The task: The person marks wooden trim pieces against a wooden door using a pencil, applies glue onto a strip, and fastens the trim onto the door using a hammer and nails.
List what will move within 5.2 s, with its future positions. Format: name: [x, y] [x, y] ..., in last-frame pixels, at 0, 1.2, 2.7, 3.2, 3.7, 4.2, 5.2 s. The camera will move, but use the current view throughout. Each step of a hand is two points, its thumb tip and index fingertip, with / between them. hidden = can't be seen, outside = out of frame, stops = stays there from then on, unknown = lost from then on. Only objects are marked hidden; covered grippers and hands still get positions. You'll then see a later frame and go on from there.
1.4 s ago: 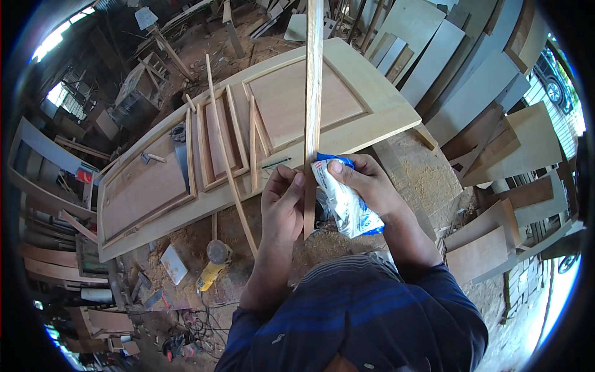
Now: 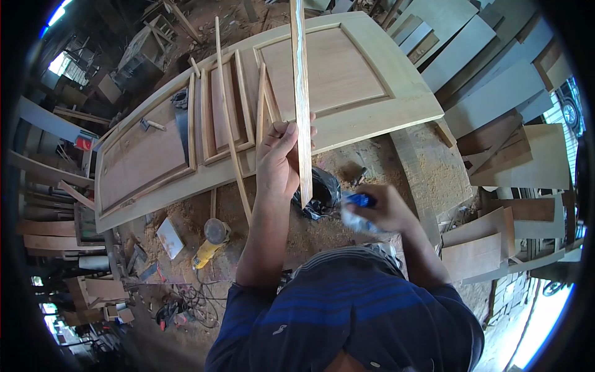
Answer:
light wooden trim strip: [301, 93] [350, 121] [348, 126] [339, 137] [351, 144] [355, 145] [359, 123]
blue and white glue pouch: [358, 212] [450, 162] stops
left hand: [290, 128]/[293, 126] [316, 120]/[317, 115] [314, 122]/[315, 116] [311, 122]/[310, 119] [311, 125]/[310, 123] stops
right hand: [351, 206]/[356, 200] [405, 98]/[405, 93] [402, 100]/[404, 101] [403, 101]/[406, 104] [412, 103]/[414, 105] [414, 103]/[415, 105] [402, 101]/[401, 97]

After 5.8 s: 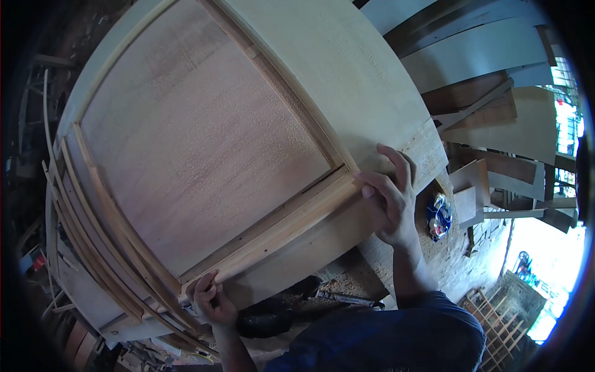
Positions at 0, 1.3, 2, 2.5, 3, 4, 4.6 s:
light wooden trim strip: [277, 236] [259, 238] [254, 248] stops
ball-peen hammer with dark handle: [342, 298] [336, 297] [396, 256] [398, 254] [397, 252] [402, 228] [402, 230]
left hand: [216, 284]/[213, 294] [226, 316]/[224, 324] [362, 226]/[353, 217] [349, 194]/[344, 186] [352, 198]/[345, 192] [353, 201]/[344, 192] [354, 204]/[348, 196]
right hand: [368, 187]/[362, 171] [345, 314]/[355, 305] [397, 284]/[396, 280] [399, 282]/[398, 279] [397, 280]/[395, 280] [415, 260]/[427, 243] [418, 259]/[427, 248]

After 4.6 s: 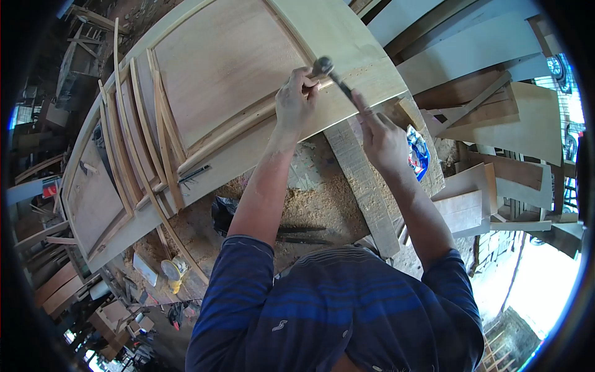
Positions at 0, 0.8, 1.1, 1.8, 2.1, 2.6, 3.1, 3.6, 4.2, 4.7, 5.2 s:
ball-peen hammer with dark handle: [343, 87] [346, 84] [344, 88] [351, 81] [350, 85] [345, 53] [349, 64] [346, 90] [356, 85] [342, 91] [346, 91]
left hand: [318, 84]/[311, 71] [317, 84]/[311, 71] [317, 84]/[311, 71] [316, 85]/[310, 73] [316, 85]/[310, 73] [317, 88]/[314, 81] stops
right hand: [363, 118]/[357, 90] [366, 119]/[362, 91] [364, 123]/[358, 96] [360, 121]/[360, 93] [358, 123]/[359, 97] [341, 81]/[348, 78] [355, 98]/[360, 83] [364, 124]/[362, 97] [363, 124]/[365, 100] [361, 124]/[359, 98] [363, 124]/[365, 99]

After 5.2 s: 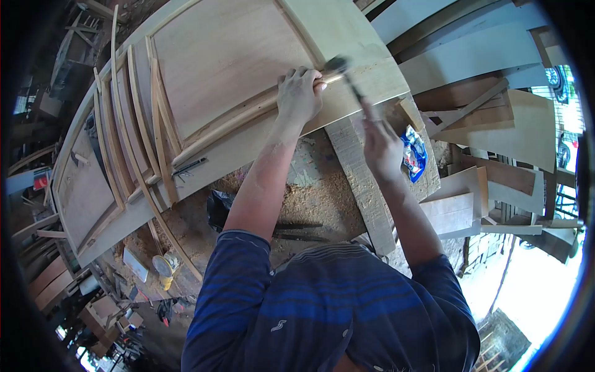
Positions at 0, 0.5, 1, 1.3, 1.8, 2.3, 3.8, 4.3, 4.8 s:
ball-peen hammer with dark handle: [353, 87] [355, 85] [342, 92] [342, 91] [348, 87] [390, 112] [356, 149] [349, 153] [350, 152]
left hand: [323, 85]/[317, 78] [323, 84]/[317, 78] [323, 84]/[312, 60] [324, 85]/[313, 61] [324, 87]/[313, 66] [336, 78]/[329, 74] [212, 187]/[209, 186] [188, 173]/[185, 177] [187, 174]/[183, 174]
right hand: [368, 122]/[372, 97] [367, 122]/[371, 97] [365, 128]/[362, 103] [361, 126]/[354, 101] [364, 124]/[361, 97] [396, 149]/[402, 127] [365, 179]/[367, 158] [358, 180]/[362, 160] [360, 178]/[363, 158]

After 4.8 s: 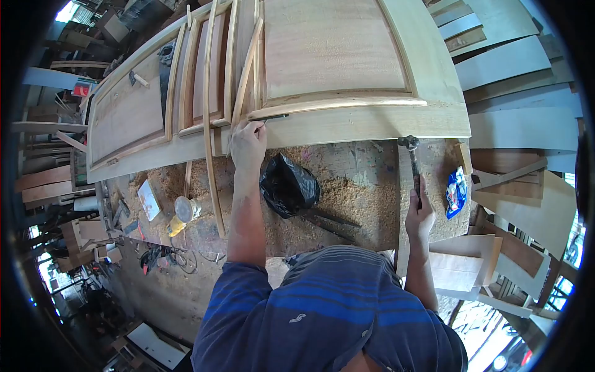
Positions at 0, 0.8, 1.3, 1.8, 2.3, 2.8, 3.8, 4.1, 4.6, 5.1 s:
ball-peen hammer with dark handle: [415, 167] [412, 159] [413, 157] [401, 140] [380, 113] [359, 101] [359, 103] [357, 104] [376, 107] [366, 106]
small steel nail: hidden [320, 100] [330, 96] [337, 93] [337, 94] [334, 95] hidden hidden hidden hidden
left hand: [263, 128]/[259, 127] [323, 105]/[323, 95] [328, 99]/[332, 95] [334, 96]/[335, 91] [336, 97]/[336, 91] [336, 101]/[328, 84] [336, 101]/[330, 84] [336, 101]/[331, 84] [331, 105]/[327, 98] [332, 106]/[329, 99]
right hand: [415, 193]/[423, 176] [413, 187]/[422, 169] [413, 186]/[422, 168] [403, 169]/[413, 149] [387, 146]/[396, 123] [379, 136]/[375, 108] [382, 136]/[375, 111] [380, 138]/[373, 113] [391, 144]/[392, 118] [382, 141]/[382, 115]

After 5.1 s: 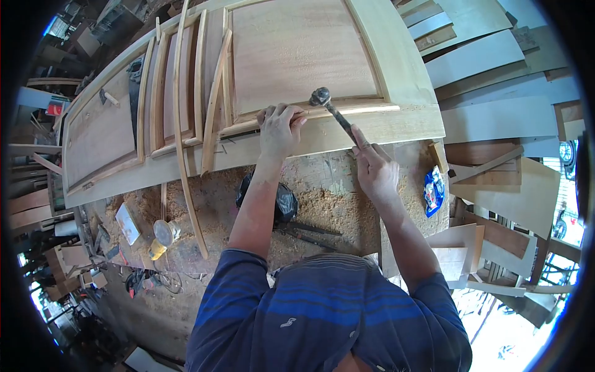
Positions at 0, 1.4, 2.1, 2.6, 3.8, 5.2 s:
ball-peen hammer with dark handle: [339, 117] [348, 105] [348, 103] [333, 118] [359, 146] [314, 158]
left hand: [305, 119]/[301, 112] [303, 119]/[300, 112] [302, 118]/[300, 112] [302, 117]/[300, 111] [277, 128]/[267, 117] [225, 154]/[216, 148]
right hand: [357, 151]/[356, 126] [357, 146]/[359, 122] [355, 146]/[357, 123] [356, 149]/[347, 124] [373, 184]/[376, 162] [324, 185]/[329, 168]

